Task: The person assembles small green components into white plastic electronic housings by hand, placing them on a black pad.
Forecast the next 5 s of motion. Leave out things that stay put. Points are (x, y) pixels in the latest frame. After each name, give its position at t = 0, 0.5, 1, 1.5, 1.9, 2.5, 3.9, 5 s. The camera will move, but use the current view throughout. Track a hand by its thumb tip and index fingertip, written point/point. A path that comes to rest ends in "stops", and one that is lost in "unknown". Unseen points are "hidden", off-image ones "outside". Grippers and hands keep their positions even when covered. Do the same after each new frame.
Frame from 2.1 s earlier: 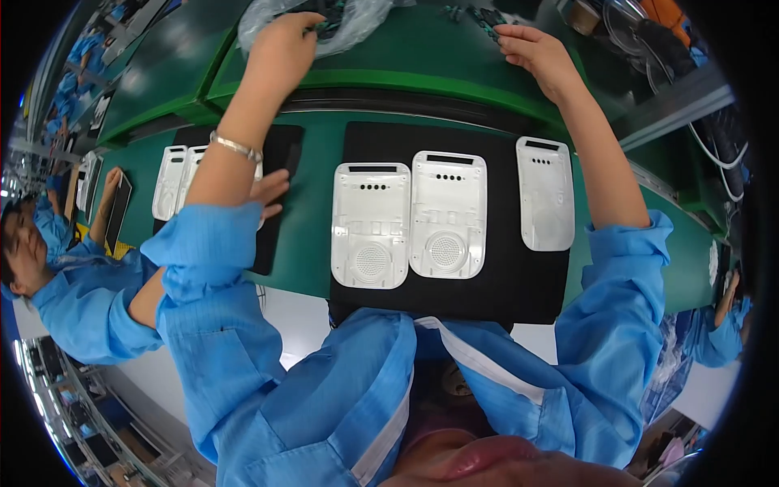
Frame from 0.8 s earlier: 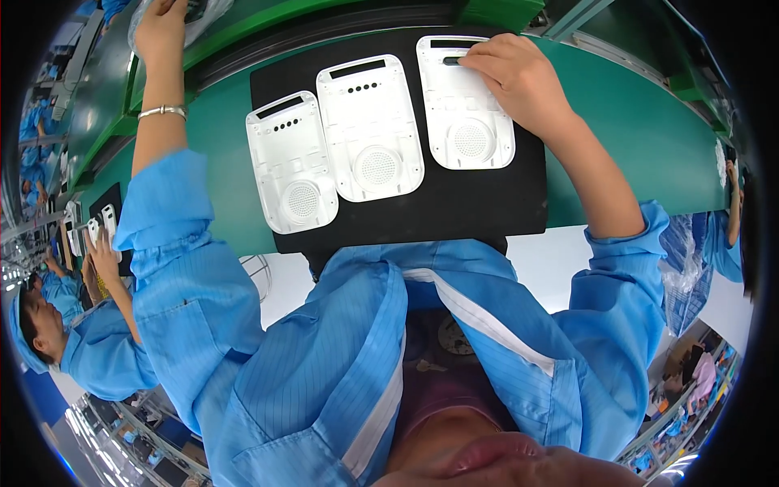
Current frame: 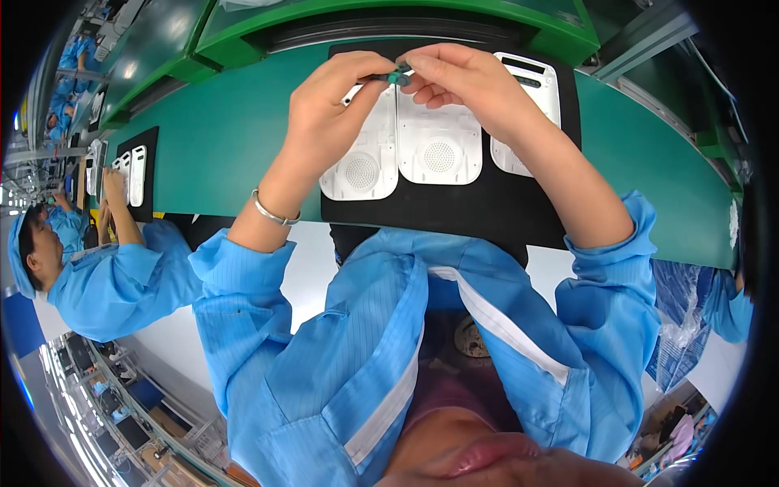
black foam pad: (450, 144) (450, 144) (450, 144) (450, 144) (450, 144) (450, 144) (450, 144) (281, 146)
white plastic housing: (362, 140) (362, 140) (362, 140) (362, 140) (362, 140) (362, 140) (362, 140) (189, 152)
white plastic housing: (439, 124) (439, 124) (439, 124) (439, 124) (439, 124) (439, 124) (439, 124) (226, 134)
white plastic housing: (526, 116) (526, 116) (526, 116) (526, 116) (526, 116) (526, 116) (526, 116) (281, 114)
small green button strip: (526, 82) (526, 82) (526, 82) (526, 82) (526, 82) (526, 82) (526, 82) (298, 77)
small green button strip: (400, 73) (432, 76) (421, 85) (422, 85) (421, 85) (420, 85) (420, 85) (237, 103)
small green button strip: (382, 78) (341, 79) (350, 88) (357, 96) (362, 98) (360, 100) hidden (200, 126)
left hand: (379, 83)/(385, 65) (360, 92)/(350, 65) (360, 111)/(355, 105) (347, 102)/(353, 94) (352, 102)/(357, 95) (376, 135)/(360, 93) (405, 114)/(396, 73) (178, 152)/(188, 154)
right hand: (419, 63)/(404, 65) (447, 83)/(442, 71) (441, 85)/(438, 79) (447, 86)/(439, 80) (451, 88)/(439, 80) (435, 118)/(436, 85) (524, 102)/(528, 76) (345, 121)/(358, 115)

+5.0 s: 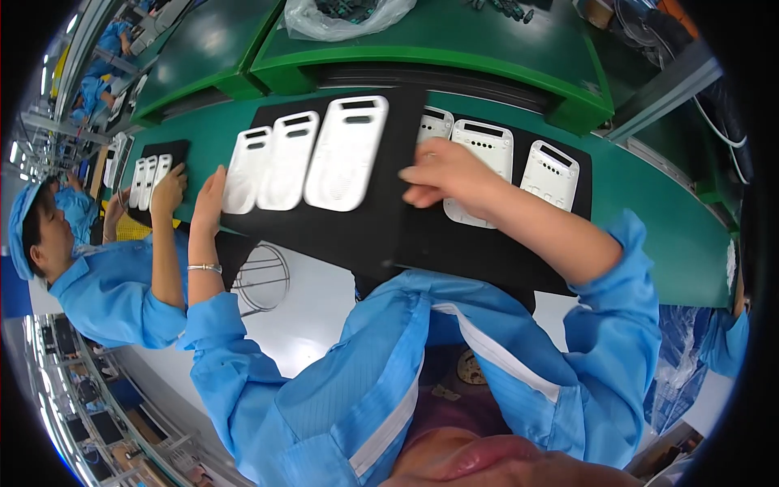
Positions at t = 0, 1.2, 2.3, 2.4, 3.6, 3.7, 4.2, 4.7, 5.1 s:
black foam pad: (323, 180) (172, 182) stops
white plastic housing: (247, 170) (155, 145) (155, 145) (155, 145) hidden hidden hidden hidden hidden
white plastic housing: (287, 161) (166, 143) (166, 143) (166, 143) hidden hidden hidden hidden hidden
white plastic housing: (346, 153) (181, 141) (181, 141) (181, 141) hidden hidden hidden hidden hidden
small green button strip: (357, 119) (312, 125) hidden hidden hidden hidden hidden hidden hidden
small green button strip: hidden (541, 9) (577, 63) (575, 61) (544, 160) (547, 166) (534, 164) stops
small green button strip: hidden hidden outside outside (398, 159) (396, 157) (444, 180) (486, 152) (482, 151)
small green button strip: hidden hidden outside outside (401, 169) (403, 169) (446, 193) (440, 169) (438, 152)
left hand: (222, 166)/(228, 171) (366, 9)/outside outside (381, 1)/outside (395, 168)/(397, 149) (393, 164)/(396, 145) (433, 186)/(430, 171) (426, 176)/(425, 155) (416, 150)/(421, 143)
right hand: (407, 172)/(416, 167) (545, 17)/(546, 12) (586, 68)/(578, 53) (586, 65)/(580, 50) (561, 170)/(554, 160) (559, 172)/(552, 160) (452, 184)/(447, 171) (497, 151)/(494, 138) (495, 147)/(491, 140)

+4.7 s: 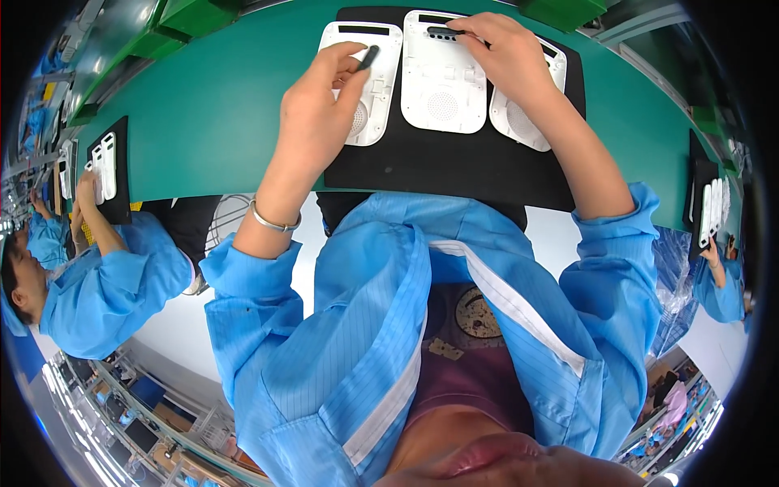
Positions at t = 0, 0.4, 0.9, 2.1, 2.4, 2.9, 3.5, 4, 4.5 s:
black foam pad: (453, 107) (453, 107) (453, 107) (453, 107) (453, 107) (453, 107) (453, 107) (441, 103) (325, 123)
white plastic housing: (360, 83) (360, 83) (360, 83) (360, 83) (360, 83) (360, 83) (360, 83) (348, 80) (215, 115)
white plastic housing: (444, 72) (444, 72) (444, 72) (444, 72) (444, 72) (444, 72) (444, 72) (444, 72) (275, 90)
white plastic housing: (529, 93) (529, 93) (529, 93) (529, 93) (529, 93) (529, 93) (529, 93) (529, 93) (363, 83)
small green button strip: (517, 49) (517, 49) (517, 49) (517, 49) (517, 49) (517, 49) (517, 49) (517, 49) (369, 46)
small green button strip: (443, 32) (437, 32) (442, 31) (439, 29) (439, 29) (439, 29) (439, 29) (439, 29) (266, 59)
small green button strip: (368, 58) (364, 37) (360, 46) (329, 47) (329, 47) (329, 47) (329, 47) (329, 47) (195, 97)
left hand: (366, 78)/(360, 52) (348, 49)/(353, 39) (346, 50)/(350, 41) (386, 66)/(374, 21) (438, 66)/(437, 22) (445, 60)/(434, 12) (444, 69)/(443, 25) (376, 82)/(347, 42) (338, 158)/(345, 135)
right hand: (463, 38)/(456, 24) (460, 35)/(453, 27) (468, 38)/(461, 29) (462, 66)/(462, 31) (468, 69)/(471, 31) unknown

